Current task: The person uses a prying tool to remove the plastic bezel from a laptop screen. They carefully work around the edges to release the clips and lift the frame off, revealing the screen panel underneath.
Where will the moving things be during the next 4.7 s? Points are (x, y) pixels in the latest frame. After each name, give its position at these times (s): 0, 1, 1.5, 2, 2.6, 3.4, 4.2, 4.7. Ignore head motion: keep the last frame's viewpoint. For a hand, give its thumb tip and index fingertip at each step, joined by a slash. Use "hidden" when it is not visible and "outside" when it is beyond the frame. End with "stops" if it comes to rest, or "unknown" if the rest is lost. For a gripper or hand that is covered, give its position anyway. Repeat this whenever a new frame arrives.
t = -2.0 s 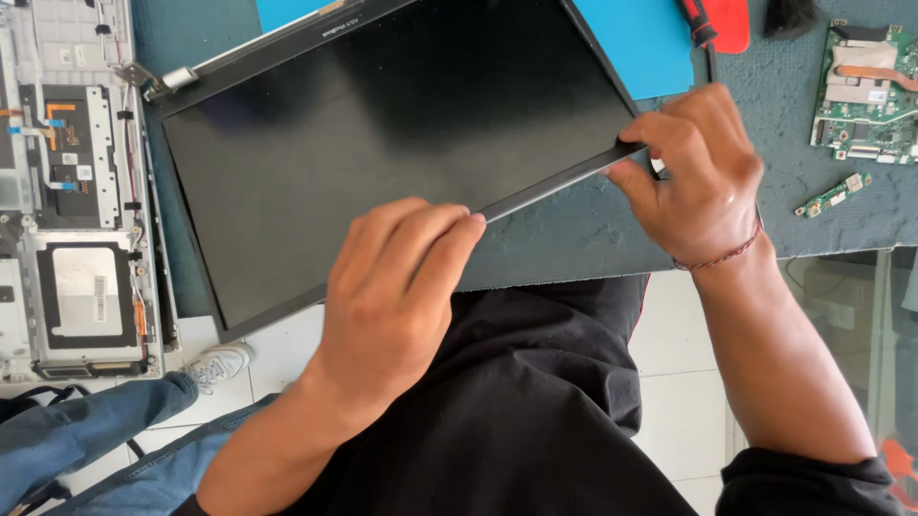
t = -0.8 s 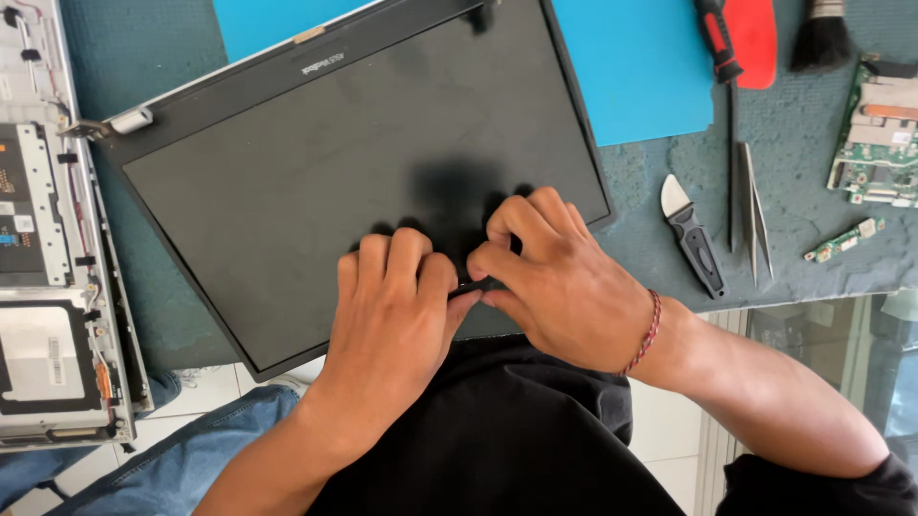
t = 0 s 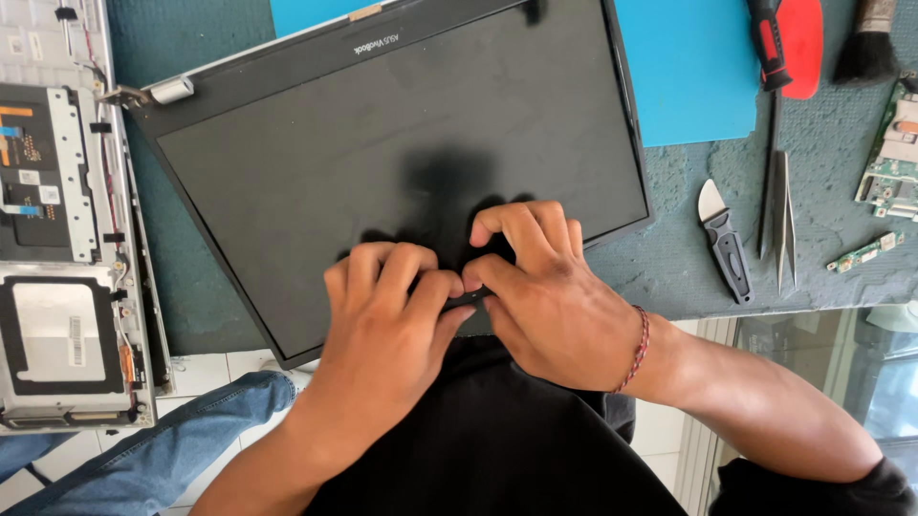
left hand: (465, 312)/(452, 290) (433, 313)/(409, 313) (433, 307)/(412, 306) (432, 306)/(404, 313) (362, 344)/(364, 317) (356, 338)/(352, 329) (416, 319)/(401, 311) (408, 322)/(402, 316)
right hand: (502, 291)/(479, 288) (480, 298)/(482, 292) (482, 291)/(449, 300) (477, 305)/(437, 314) (433, 312)/(404, 321) (432, 312)/(424, 305) (453, 309)/(440, 305) (448, 306)/(435, 311)

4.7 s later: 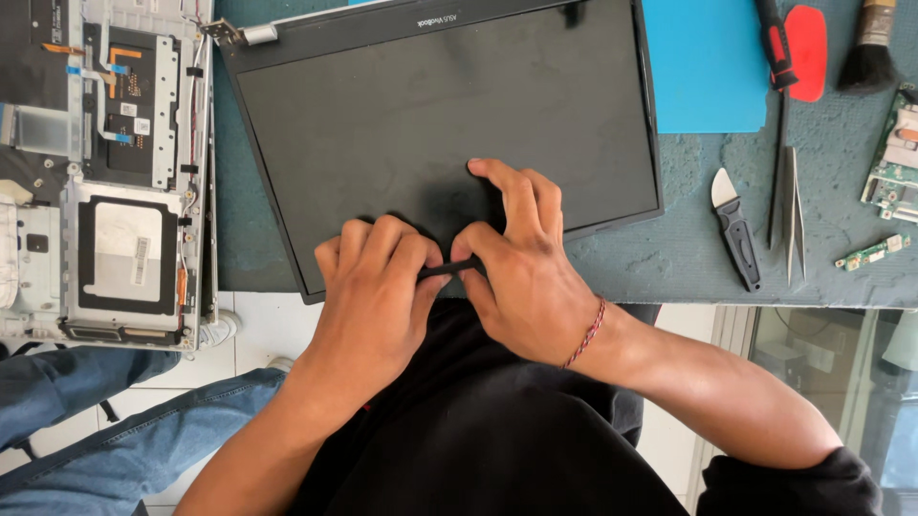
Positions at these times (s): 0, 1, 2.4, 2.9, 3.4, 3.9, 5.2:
left hand: (438, 280)/(434, 270) (440, 275)/(412, 268) (487, 278)/(462, 267) (597, 229)/(586, 238) (579, 224)/(596, 230) (612, 223)/(595, 241) (613, 236)/(593, 235)
right hand: (479, 263)/(467, 264) (466, 270)/(444, 276) (618, 227)/(629, 221) (641, 234)/(629, 201) (623, 236)/(645, 217) (614, 233)/(652, 222) (664, 211)/(676, 222)

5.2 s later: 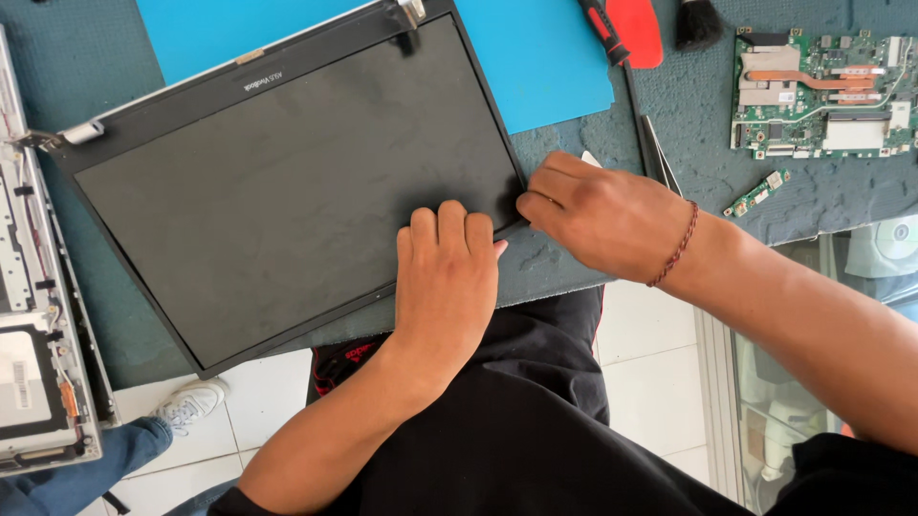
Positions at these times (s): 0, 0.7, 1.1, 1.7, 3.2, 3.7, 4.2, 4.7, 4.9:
laptop screen with black plastic bezel: (301, 183) (297, 185) (297, 182) (298, 184) (325, 173) (332, 172) (345, 177) (365, 190) (371, 192)
left hand: (495, 241)/(473, 245) (504, 224)/(487, 246) (503, 224)/(492, 243) (501, 222)/(494, 250) (493, 247)/(500, 236) (461, 258)/(498, 222) (456, 267)/(490, 228) (444, 274)/(472, 242) (447, 276)/(481, 241)
right hand: (533, 206)/(548, 213) (523, 231)/(527, 215) (526, 226)/(520, 219) (528, 217)/(541, 224) (555, 220)/(549, 206) (542, 220)/(543, 213) (521, 229)/(532, 215) (530, 230)/(518, 231) (523, 233)/(509, 234)

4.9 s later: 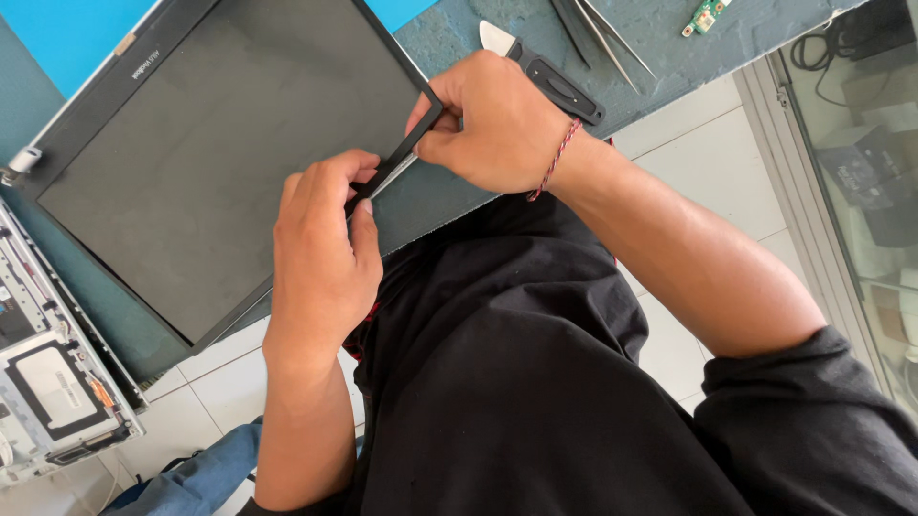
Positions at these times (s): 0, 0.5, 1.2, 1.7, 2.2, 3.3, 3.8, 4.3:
laptop screen with black plastic bezel: (229, 143) (228, 138) (221, 139) (211, 138) (209, 136) (201, 145) (194, 142) (202, 148)
left hand: (353, 210)/(373, 163) (371, 182)/(386, 160) (365, 181)/(381, 169) (369, 173)/(384, 164) (366, 172)/(384, 165) (372, 182)/(378, 154) (328, 244)/(327, 188) (313, 238)/(321, 213)
right hand: (427, 142)/(415, 149) (405, 149)/(404, 160) (477, 117)/(445, 111) (459, 117)/(459, 108) (455, 113)/(449, 104) (419, 116)/(434, 153) (403, 114)/(411, 135) (404, 169)/(426, 187)

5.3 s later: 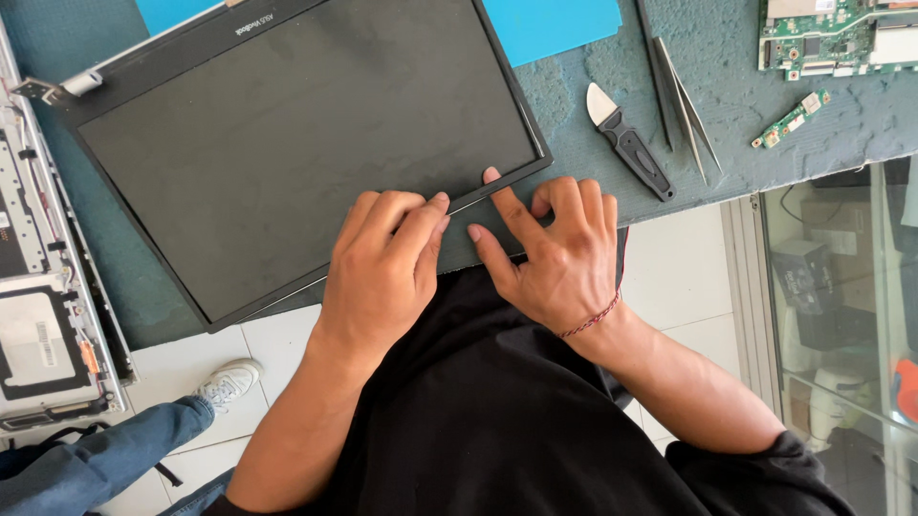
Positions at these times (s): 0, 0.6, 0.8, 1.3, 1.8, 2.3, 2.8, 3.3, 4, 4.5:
left hand: (434, 213)/(445, 199) (434, 212)/(444, 201) (437, 211)/(444, 201) (437, 213)/(443, 196) (441, 214)/(442, 204) (440, 211)/(443, 198) (437, 212)/(443, 198) (421, 216)/(442, 196) (426, 217)/(450, 200) (330, 253)/(347, 235)
right hand: (472, 223)/(489, 178) (536, 189)/(568, 147) (568, 156)/(588, 130) (550, 153)/(557, 163) (560, 153)/(565, 157) (559, 149)/(566, 163) (484, 218)/(470, 212) (508, 204)/(507, 193) (553, 142)/(552, 154) (413, 200)/(401, 209)

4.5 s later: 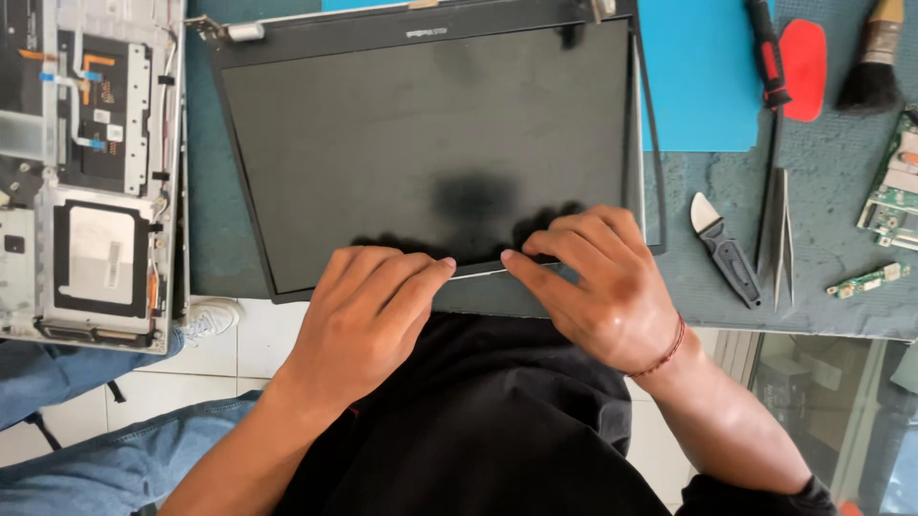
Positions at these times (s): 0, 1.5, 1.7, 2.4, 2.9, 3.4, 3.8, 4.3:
left hand: (423, 275)/(448, 265) (417, 296)/(417, 283) (410, 286)/(412, 290) (411, 285)/(411, 291) (410, 284)/(405, 303) (461, 304)/(426, 287) (516, 296)/(485, 274) (561, 244)/(574, 259)
right hand: (523, 255)/(511, 260) (464, 265)/(479, 276) (491, 260)/(483, 274) (523, 296)/(525, 260) (563, 267)/(573, 263) (545, 275)/(568, 249) (597, 245)/(594, 245) (639, 233)/(640, 233)

